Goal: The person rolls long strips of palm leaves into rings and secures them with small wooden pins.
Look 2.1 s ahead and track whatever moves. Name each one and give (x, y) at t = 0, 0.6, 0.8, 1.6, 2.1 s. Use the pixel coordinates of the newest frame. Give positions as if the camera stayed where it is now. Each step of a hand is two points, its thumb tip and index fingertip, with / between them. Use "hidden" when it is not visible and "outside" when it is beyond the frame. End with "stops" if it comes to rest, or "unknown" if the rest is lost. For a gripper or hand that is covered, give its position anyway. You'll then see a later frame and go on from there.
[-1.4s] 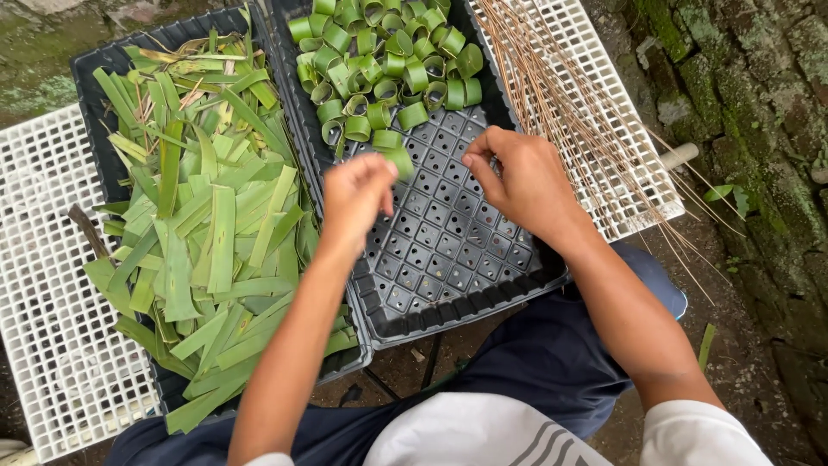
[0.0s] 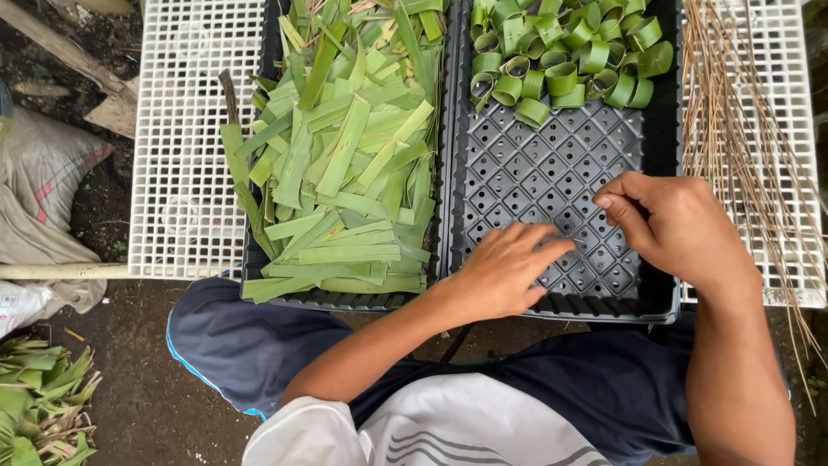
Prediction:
small wooden pin: hidden (607, 180) (605, 181) (596, 191) (592, 198)
left hand: (541, 294)/(571, 244) (363, 261)/(360, 258) (357, 224)/(365, 223) (379, 248)/(380, 242) (379, 251)/(387, 239)
right hand: (603, 201)/(604, 206) (589, 201)/(606, 186) (591, 196)/(602, 188) (587, 205)/(595, 188) (584, 212)/(592, 192)

